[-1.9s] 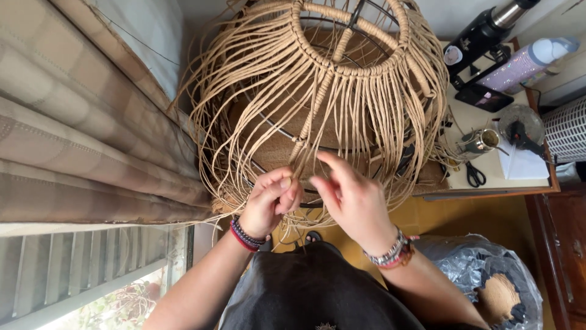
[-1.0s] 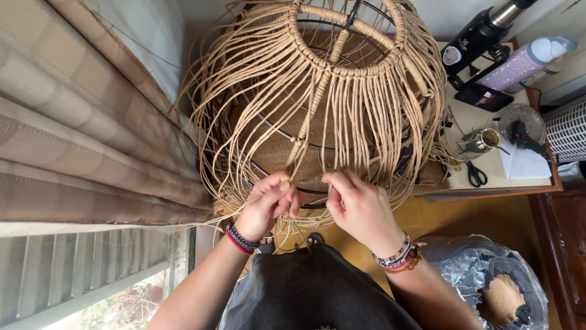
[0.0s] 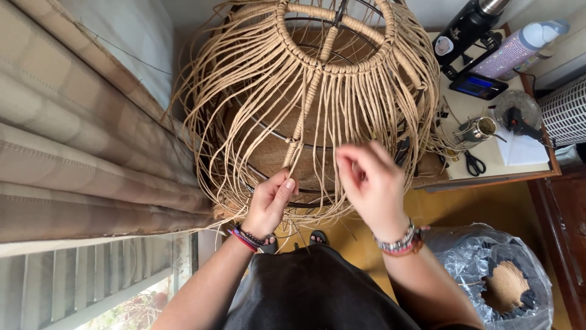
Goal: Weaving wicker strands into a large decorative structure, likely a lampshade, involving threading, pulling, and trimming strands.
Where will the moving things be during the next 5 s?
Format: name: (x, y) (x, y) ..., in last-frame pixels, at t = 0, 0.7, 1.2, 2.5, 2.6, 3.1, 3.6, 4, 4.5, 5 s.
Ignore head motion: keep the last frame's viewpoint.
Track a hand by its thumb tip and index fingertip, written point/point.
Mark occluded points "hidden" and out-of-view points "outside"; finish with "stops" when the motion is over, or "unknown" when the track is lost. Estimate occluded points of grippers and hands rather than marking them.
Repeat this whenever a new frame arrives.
long tan wicker strand: (337, 158) (342, 129) (294, 169) (292, 171) (292, 171) (293, 170) (306, 187) (216, 193) (187, 163) (195, 219)
right hand: (345, 157)/(339, 152) (343, 123)/(346, 126) (296, 177)/(299, 181) (300, 178)/(299, 177) (300, 178)/(299, 177) (300, 178)/(299, 177) (310, 190)/(312, 186) (221, 213)/(212, 203) (182, 203)/(186, 197) (190, 213)/(186, 152)

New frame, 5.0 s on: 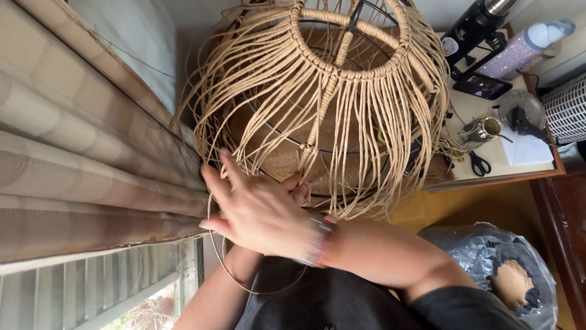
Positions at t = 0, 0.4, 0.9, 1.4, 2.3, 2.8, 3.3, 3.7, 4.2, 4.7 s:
long tan wicker strand: (211, 229) (208, 215) (277, 251) (240, 203) (306, 180) stops
left hand: (304, 183)/(309, 199) (305, 181)/(310, 195) (271, 185)/(275, 195) (298, 183)/(305, 195) (304, 189)/(310, 202) (305, 189)/(312, 202) (304, 189)/(311, 202) (300, 189)/(310, 204) (302, 191)/(312, 206) (302, 184)/(315, 203)
right hand: (207, 224)/(202, 163) (250, 165)/(250, 160) (276, 241)/(282, 229) (234, 193)/(255, 203) (328, 131)/(341, 126) (334, 151)/(340, 158) (332, 155)/(340, 167) (315, 180)/(321, 185) (312, 188)/(306, 177) (305, 202)/(309, 200)

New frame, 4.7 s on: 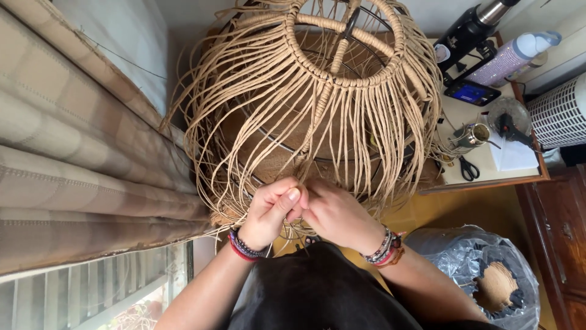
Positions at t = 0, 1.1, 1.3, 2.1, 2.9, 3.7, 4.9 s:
long tan wicker strand: (300, 185) (313, 172) (320, 177) (340, 178) (322, 191) (336, 194) (342, 195)
left hand: (296, 189)/(309, 207) (323, 178)/(325, 190) (322, 178)/(322, 175) (289, 158)/(328, 155) (321, 189)/(311, 212) (328, 196)/(318, 203) (327, 201)/(315, 210)
right hand: (299, 206)/(302, 204) (317, 179)/(307, 168) (343, 169)/(318, 136) (339, 202)/(328, 197) (330, 203)/(320, 200) (363, 182)/(332, 162) (386, 178)/(366, 169)

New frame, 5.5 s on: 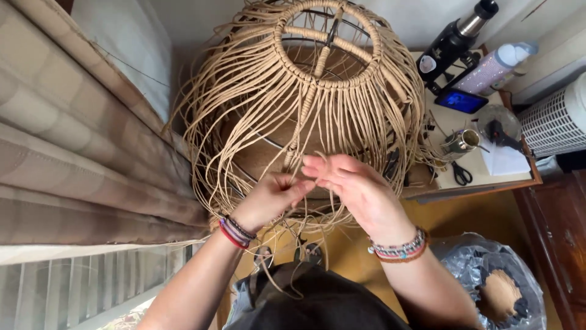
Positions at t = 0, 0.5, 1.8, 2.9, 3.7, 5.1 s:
wicker lampshade on a wire frame: (306, 113) (306, 113) (306, 113) (306, 113) (306, 113) (360, 94)
long tan wicker strand: (317, 182) (297, 209) (326, 185) (309, 216) (301, 212) (321, 181)
left hand: (310, 185)/(298, 207) (296, 174)/(310, 195) (311, 195)/(302, 211) (302, 184)/(315, 200) (300, 176)/(300, 202) (314, 177)/(323, 184)
right hand: (340, 170)/(313, 164) (324, 234)/(300, 231) (369, 157)/(342, 150) (329, 231)/(329, 237) (348, 230)/(343, 230) (434, 146)/(433, 132)

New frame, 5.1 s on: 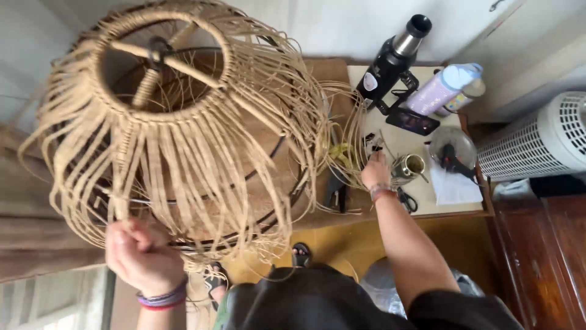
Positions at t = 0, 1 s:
wicker lampshade on a wire frame: (179, 133) (183, 162)
right hand: (372, 169)/(374, 153) (366, 158)/(363, 155)

